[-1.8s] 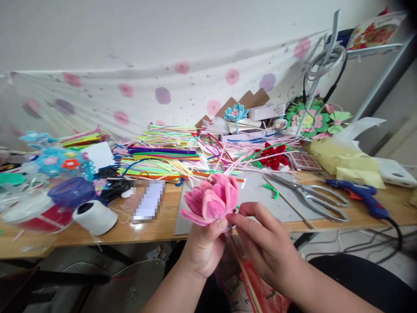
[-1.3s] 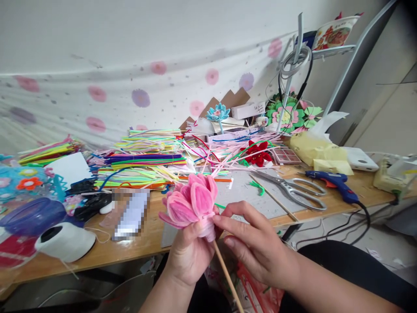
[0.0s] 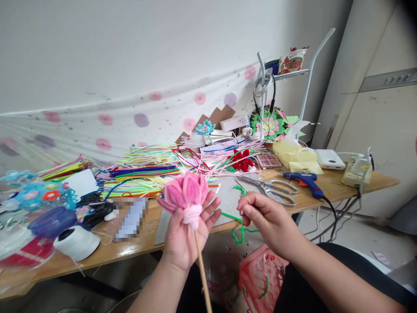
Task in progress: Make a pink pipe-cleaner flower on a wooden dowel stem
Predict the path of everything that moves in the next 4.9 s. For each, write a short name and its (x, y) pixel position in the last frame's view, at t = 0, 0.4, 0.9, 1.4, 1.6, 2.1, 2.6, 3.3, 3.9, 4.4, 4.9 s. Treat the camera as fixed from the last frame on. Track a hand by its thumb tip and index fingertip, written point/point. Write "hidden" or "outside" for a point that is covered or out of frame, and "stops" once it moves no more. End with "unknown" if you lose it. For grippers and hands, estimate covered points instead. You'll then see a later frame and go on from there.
pink pipe-cleaner flower on a wooden dowel: (188, 198) (184, 198) (198, 178) (157, 200) (149, 199) (132, 185) (137, 181) (162, 170) (205, 174) (206, 175) (269, 248)
pale pink pipe cleaner: hidden hidden hidden hidden hidden (181, 191) (175, 169) (166, 197) (208, 205) (209, 207) (221, 226)
left hand: (181, 205)/(202, 192) (177, 201)/(177, 181) (175, 210)/(152, 195) (169, 208)/(176, 209) (165, 217)/(175, 211) (148, 207)/(152, 208) (145, 202)/(152, 203) (168, 202)/(173, 203) (201, 202)/(208, 214) (202, 208)/(206, 221) (222, 256)/(214, 277)
right hand: (241, 205)/(239, 213) (241, 228)/(236, 231) (211, 222)/(207, 228) (183, 242)/(185, 251) (180, 239)/(183, 251) (195, 188)/(188, 192) (178, 169)/(178, 170) (177, 194)/(177, 202) (211, 206)/(211, 213) (211, 208)/(211, 217) (210, 194)/(209, 192)

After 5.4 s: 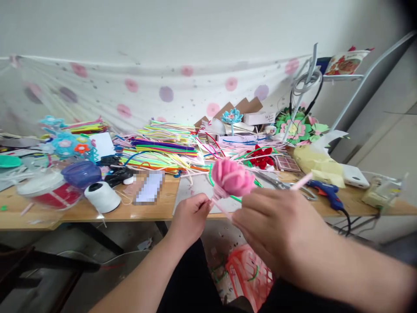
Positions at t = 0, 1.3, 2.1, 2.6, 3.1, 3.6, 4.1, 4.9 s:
pink pipe-cleaner flower on a wooden dowel: (231, 180) (253, 177) (263, 165) (262, 172) (253, 170) (262, 167) (268, 168) (270, 163)
pale pink pipe cleaner: (225, 212) (258, 243) (271, 236) (265, 235) (275, 237) (276, 238) (278, 235) (288, 232)
left hand: (214, 201)/(206, 217) (242, 208)/(243, 226) (246, 211)/(250, 218) (248, 203)/(249, 214) (247, 199)/(245, 226) (253, 199)/(250, 213) (249, 207)/(250, 202) (258, 204)/(249, 213)
right hand: (241, 220)/(247, 236) (247, 209)/(251, 216) (260, 196)/(258, 200) (256, 197)/(256, 204) (254, 203)/(250, 204) (256, 197)/(257, 207) (256, 196)/(259, 202) (264, 194)/(265, 199)

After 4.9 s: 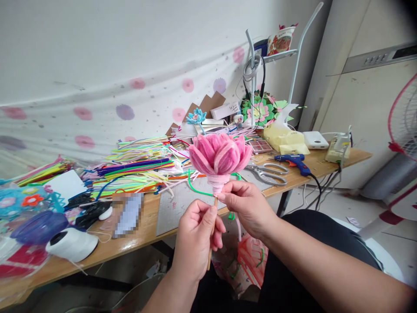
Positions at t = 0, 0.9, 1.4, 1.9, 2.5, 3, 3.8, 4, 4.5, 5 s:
pink pipe-cleaner flower on a wooden dowel: (220, 160) (229, 164) (222, 161) (220, 159) (228, 158) (218, 160) (214, 156) (220, 159) (209, 156) (198, 160)
pale pink pipe cleaner: (238, 226) (223, 192) (220, 191) (221, 190) (224, 189) (216, 190) (223, 240) (222, 243) (209, 238) (204, 239)
left hand: (217, 204)/(214, 215) (214, 212)/(216, 195) (218, 210)/(214, 194) (220, 209)/(223, 211) (223, 210)/(226, 215) (218, 206)/(210, 190) (219, 204)/(211, 192) (221, 207)/(217, 196) (216, 186)/(217, 196) (202, 190)/(205, 201)
right hand: (216, 195)/(221, 198) (217, 192)/(223, 199) (217, 194)/(221, 194) (218, 194)/(225, 196) (220, 192)/(226, 195) (217, 194)/(216, 195) (221, 194)/(219, 198) (213, 195)/(220, 198) (218, 181)/(221, 190) (218, 188)/(218, 189)

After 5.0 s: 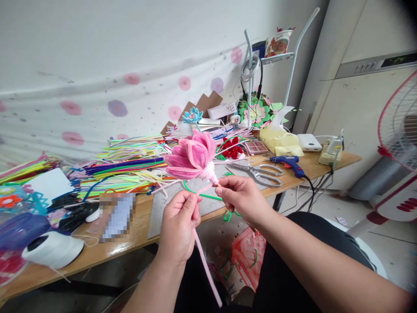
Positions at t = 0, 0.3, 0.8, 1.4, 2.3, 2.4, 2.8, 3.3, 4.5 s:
pink pipe-cleaner flower on a wooden dowel: (194, 160) (194, 160) (192, 163) (180, 180) (165, 177) (167, 176) (166, 177) stops
pale pink pipe cleaner: (199, 243) (195, 243) (205, 250) (206, 258) (203, 239) (202, 239) (196, 246) stops
blue hot glue gun: (289, 163) (289, 163) (289, 163) (289, 163) (287, 160) (285, 163) (264, 187) (247, 203) (250, 204)
left hand: (198, 192)/(200, 203) (194, 198)/(197, 209) (209, 205)/(207, 197) (209, 193)/(204, 196) (198, 187)/(195, 191) (196, 188)/(194, 192) (193, 188)/(193, 195) (196, 190)/(196, 196) (195, 191)/(197, 196)
right hand: (214, 189)/(214, 191) (214, 189)/(211, 190) (212, 192)/(213, 192) (213, 199)/(206, 187) (292, 158)/(295, 155) unknown

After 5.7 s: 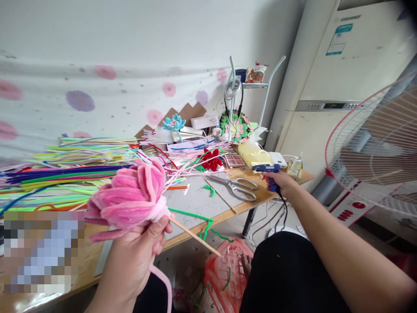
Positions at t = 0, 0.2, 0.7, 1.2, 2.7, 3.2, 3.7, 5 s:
pink pipe-cleaner flower on a wooden dowel: (132, 201) (138, 198) (134, 199) (133, 200) (143, 199) (150, 187) (146, 190) (130, 197)
pale pink pipe cleaner: (165, 280) (170, 278) (164, 292) (164, 301) (137, 297) (109, 282) (108, 289) (165, 202)
blue hot glue gun: (268, 172) (264, 175) (263, 183) stops
left hand: (171, 216)/(168, 221) (174, 215)/(171, 222) (172, 216)/(168, 224) (171, 219)/(170, 224) (170, 228)/(174, 233) (177, 221)/(175, 219) (175, 219)/(176, 214) (167, 210)/(166, 205)
right hand: (261, 172)/(261, 173) (258, 177)/(260, 177) (212, 202)/(205, 196) (181, 237)/(171, 218) (193, 230)/(174, 221) (185, 230)/(179, 215) (183, 231)/(177, 217) (181, 225)/(162, 210)

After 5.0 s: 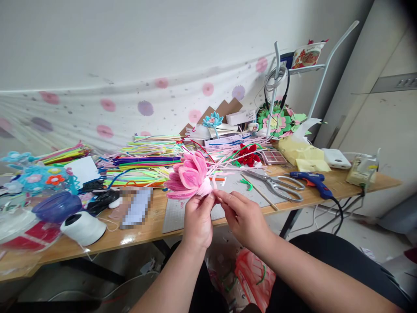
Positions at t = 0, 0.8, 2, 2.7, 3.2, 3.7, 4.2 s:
pink pipe-cleaner flower on a wooden dowel: (190, 177) (193, 174) (207, 165) (221, 171) (223, 171) (228, 168) (234, 166)
pale pink pipe cleaner: (214, 185) (218, 191) (222, 180) (224, 195) (233, 220) (226, 195) (229, 195)
left hand: (217, 191)/(215, 188) (219, 195)/(221, 191) (216, 193)/(216, 196) (224, 198)/(219, 205) (224, 198)/(223, 210) (226, 203)/(231, 211) (226, 203)/(224, 205)
right hand: (227, 206)/(212, 191) (229, 204)/(216, 192) (222, 206)/(216, 190) (225, 201)/(231, 207) (221, 201)/(228, 200) (220, 201)/(227, 199) (225, 198)/(231, 201)

